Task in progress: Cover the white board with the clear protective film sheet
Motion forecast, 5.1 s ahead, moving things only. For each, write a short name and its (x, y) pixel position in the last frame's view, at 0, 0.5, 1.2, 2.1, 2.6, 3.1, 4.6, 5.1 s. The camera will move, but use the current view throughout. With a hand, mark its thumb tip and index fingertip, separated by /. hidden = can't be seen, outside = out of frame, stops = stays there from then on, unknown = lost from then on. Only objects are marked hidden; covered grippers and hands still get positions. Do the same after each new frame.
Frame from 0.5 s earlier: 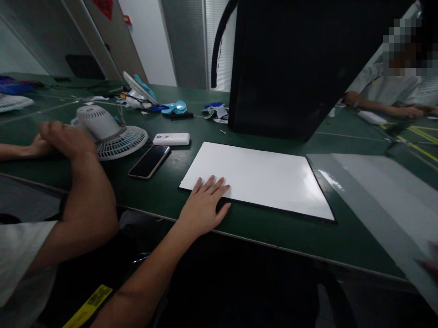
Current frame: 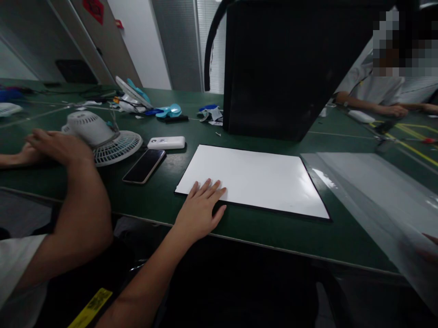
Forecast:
clear film sheet: hidden (281, 182) (251, 180) (251, 180) (251, 180) hidden hidden hidden
clear film sheet: hidden (370, 185) (370, 185) hidden hidden (299, 183) (252, 180) (252, 180)
left hand: (223, 206)/(226, 190) (219, 203)/(218, 176) (218, 203)/(219, 190) (218, 202)/(222, 190) (218, 203)/(222, 190) (216, 202)/(211, 174) (219, 202)/(216, 184) (217, 202)/(220, 193)

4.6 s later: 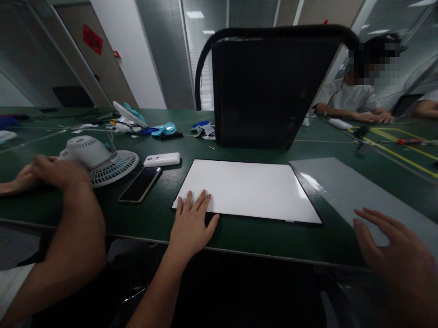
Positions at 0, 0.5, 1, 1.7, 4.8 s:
black-framed white board: (245, 190) (245, 190) (245, 190) (245, 190) (266, 201)
translucent grey film sheet: (356, 199) hidden hidden (248, 188) (243, 162)
left hand: (215, 214)/(212, 196) (213, 214)/(216, 205) (210, 212)/(204, 186) (210, 212)/(210, 199) (227, 216)/(222, 214)

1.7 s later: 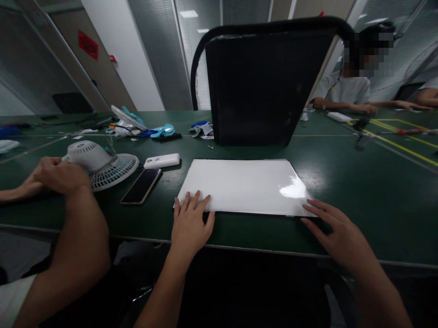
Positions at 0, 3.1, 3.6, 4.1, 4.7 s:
black-framed white board: (243, 187) (262, 198) (303, 211) (305, 204) (257, 200)
translucent grey film sheet: (245, 186) (240, 160) stops
left hand: (210, 211)/(209, 198) (226, 214)/(221, 213) (261, 203)/(252, 190) (273, 202)/(262, 190) (234, 209)/(225, 203)

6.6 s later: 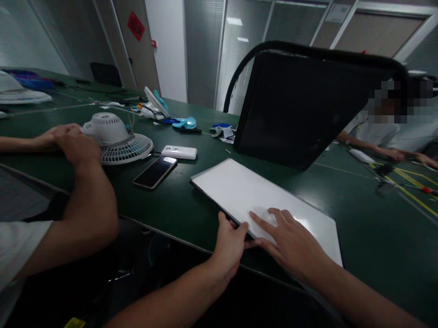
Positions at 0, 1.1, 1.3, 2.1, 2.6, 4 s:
black-framed white board: (264, 210) (265, 210) (265, 210) (262, 214) (261, 217) (396, 250)
translucent grey film sheet: (266, 210) (263, 210) (264, 210) (262, 212) (260, 212) (398, 247)
left hand: (248, 220)/(236, 210) (248, 216)/(236, 212) (246, 218)/(236, 213) (243, 219)/(234, 210) (241, 219)/(233, 210) (358, 231)/(358, 225)
right hand: (257, 239)/(251, 213) (264, 235)/(257, 212) (264, 233)/(257, 210) (195, 186)/(191, 172) (195, 184)/(193, 176) (362, 251)/(355, 231)

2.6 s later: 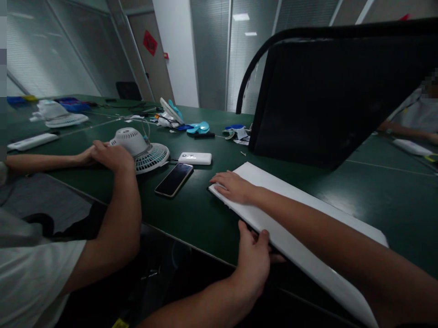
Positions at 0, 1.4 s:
black-framed white board: (287, 228) outside
translucent grey film sheet: (287, 226) outside
left hand: (263, 229)/(254, 218) (421, 247)/(420, 240)
right hand: (213, 191)/(210, 183) (431, 276)/(414, 247)

